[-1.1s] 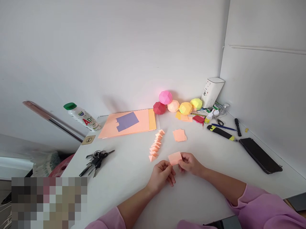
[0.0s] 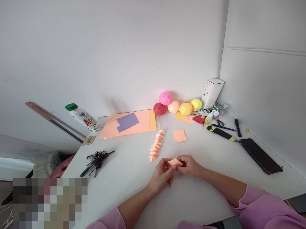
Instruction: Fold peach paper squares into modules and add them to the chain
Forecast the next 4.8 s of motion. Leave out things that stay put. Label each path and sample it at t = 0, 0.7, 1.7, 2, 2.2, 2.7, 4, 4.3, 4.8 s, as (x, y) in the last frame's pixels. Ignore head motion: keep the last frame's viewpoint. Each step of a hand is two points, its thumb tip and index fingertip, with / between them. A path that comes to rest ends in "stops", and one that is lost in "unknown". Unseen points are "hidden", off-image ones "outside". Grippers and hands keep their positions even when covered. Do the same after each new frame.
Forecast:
left hand: (174, 165)/(172, 162) (169, 161)/(170, 168) (171, 163)/(172, 167) (168, 160)/(170, 164) (168, 159)/(171, 165) (171, 161)/(173, 167) (173, 163)/(172, 167) (173, 163)/(171, 167) (175, 164)/(173, 169)
right hand: (175, 168)/(181, 168) (176, 164)/(181, 167) (180, 166)/(178, 161) (178, 172)/(172, 164) (176, 172)/(172, 165) (176, 167)/(177, 169) (176, 162)/(176, 158) (175, 163)/(180, 166) (175, 163)/(180, 166)

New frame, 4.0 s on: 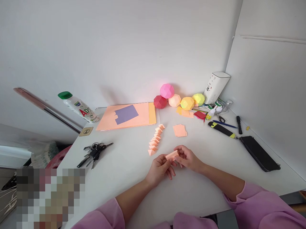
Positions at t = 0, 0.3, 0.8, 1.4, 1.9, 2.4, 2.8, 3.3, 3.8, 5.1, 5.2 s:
peach paper square: (172, 155) (171, 156) (172, 156) (172, 157) (172, 158) (173, 160) (171, 158) (173, 159) (177, 151) (174, 159) (174, 160)
left hand: (173, 158)/(172, 162) (173, 158)/(171, 162) (175, 159)/(173, 163) (174, 159)/(173, 164) (175, 161)/(174, 166) (177, 165)/(174, 167) (174, 161)/(172, 164) (176, 162)/(174, 167) (172, 160)/(169, 163) (169, 155)/(172, 163) (171, 155)/(171, 164)
right hand: (175, 157)/(175, 153) (175, 157)/(180, 161) (175, 157)/(180, 161) (175, 157)/(178, 161) (174, 159)/(178, 163) (178, 165)/(181, 165) (180, 155)/(183, 155) (175, 162)/(177, 165) (179, 153)/(180, 157) (177, 158)/(178, 161) (177, 159)/(178, 162)

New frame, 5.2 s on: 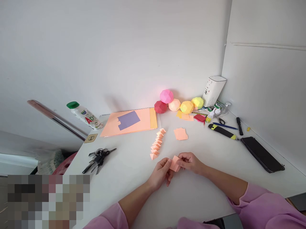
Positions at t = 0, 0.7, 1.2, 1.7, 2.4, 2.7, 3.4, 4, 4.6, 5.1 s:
left hand: (172, 158)/(173, 168) (175, 166)/(173, 157) (174, 166)/(177, 158) (174, 166)/(176, 159) (173, 165)/(175, 159) (174, 164)/(176, 163) (174, 164)/(178, 165) (174, 164)/(178, 166) (174, 165)/(178, 167) (175, 165)/(176, 169)

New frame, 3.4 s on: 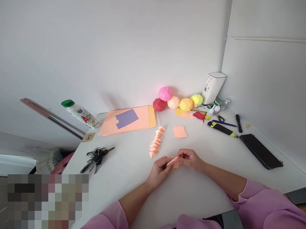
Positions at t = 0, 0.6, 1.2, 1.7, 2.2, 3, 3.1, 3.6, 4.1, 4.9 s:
peach paper square: (175, 162) (175, 162) (175, 163) (175, 164) (175, 163) (175, 165) (175, 165) (176, 165) (175, 166) (177, 169)
left hand: (173, 162)/(177, 163) (173, 163)/(177, 164) (173, 163)/(177, 165) (174, 163)/(175, 168) (173, 161)/(175, 163) (173, 159)/(172, 163) (172, 159)/(171, 163) (171, 159)/(169, 163) (169, 159)/(167, 163) (174, 165)/(171, 168)
right hand: (177, 160)/(178, 161) (177, 160)/(179, 161) (178, 160)/(178, 162) (177, 160)/(175, 161) (177, 159)/(173, 159) (177, 160)/(173, 163) (177, 160)/(174, 164) (176, 161)/(175, 165) (176, 161)/(175, 164) (176, 164)/(176, 168)

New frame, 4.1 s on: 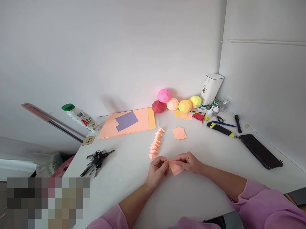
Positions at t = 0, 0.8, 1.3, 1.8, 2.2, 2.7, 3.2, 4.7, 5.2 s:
left hand: (168, 160)/(167, 165) (174, 166)/(171, 169) (173, 166)/(170, 169) (175, 168)/(172, 171) (173, 169)/(170, 171) (170, 164)/(167, 166) (172, 165)/(169, 168) (171, 163)/(169, 160) (172, 165)/(172, 154)
right hand: (176, 162)/(175, 166) (176, 166)/(176, 170) (177, 166)/(178, 168) (179, 168)/(180, 172) (180, 167)/(181, 171) (182, 160)/(183, 163) (177, 165)/(180, 166) (176, 162)/(173, 157) (176, 164)/(175, 161)

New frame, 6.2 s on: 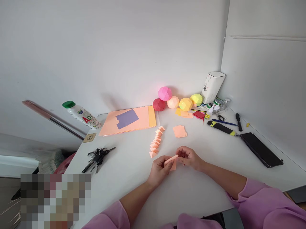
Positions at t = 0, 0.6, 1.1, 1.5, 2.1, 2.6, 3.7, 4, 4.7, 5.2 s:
right hand: (177, 159)/(177, 156) (177, 159)/(177, 160) (177, 159)/(178, 159) (178, 159)/(179, 159) (178, 159)/(179, 158) (178, 157)/(179, 159) (176, 160)/(174, 162) stops

